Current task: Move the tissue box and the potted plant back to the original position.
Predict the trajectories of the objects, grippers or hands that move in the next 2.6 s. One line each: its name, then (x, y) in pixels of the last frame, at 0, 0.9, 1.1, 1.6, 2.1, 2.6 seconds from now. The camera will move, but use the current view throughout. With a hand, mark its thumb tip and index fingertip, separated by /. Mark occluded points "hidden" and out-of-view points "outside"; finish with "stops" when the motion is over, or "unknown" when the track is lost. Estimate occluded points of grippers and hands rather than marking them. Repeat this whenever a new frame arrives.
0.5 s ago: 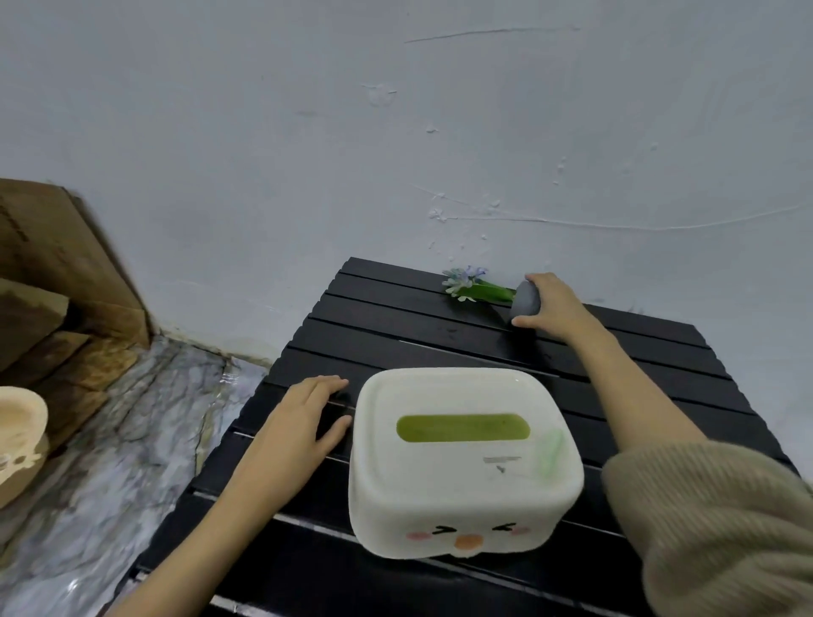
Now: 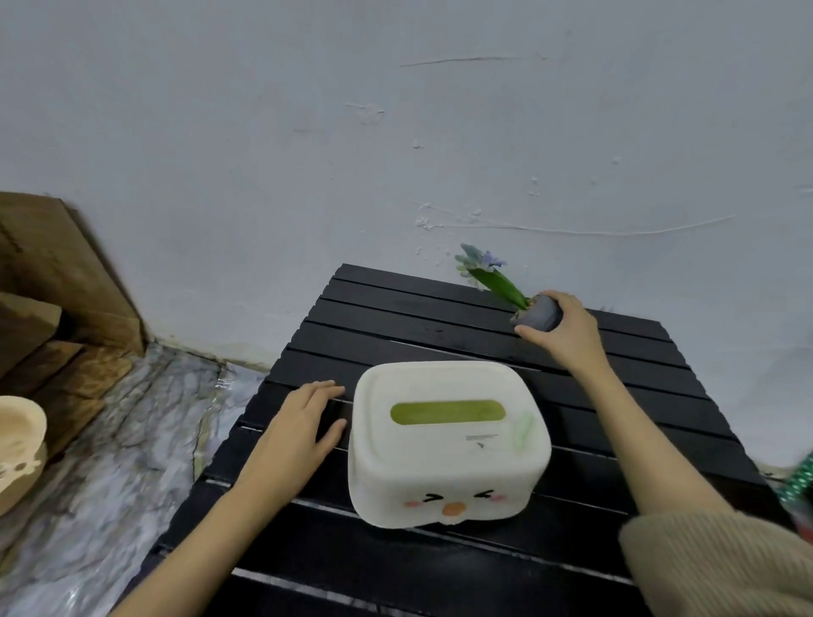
small potted plant with blue flowers: (520, 298) (632, 458) (637, 472) (649, 483) stops
left hand: (345, 415)/(345, 382) (316, 547)/(316, 489) (315, 548)/(316, 491) (321, 549)/(317, 486) (358, 509)/(338, 419) (382, 501)/(364, 409)
right hand: (515, 327)/(538, 293) (585, 499)/(631, 460) (585, 512)/(632, 471) (613, 531)/(679, 475) (510, 526)/(560, 422) (502, 513)/(542, 429)

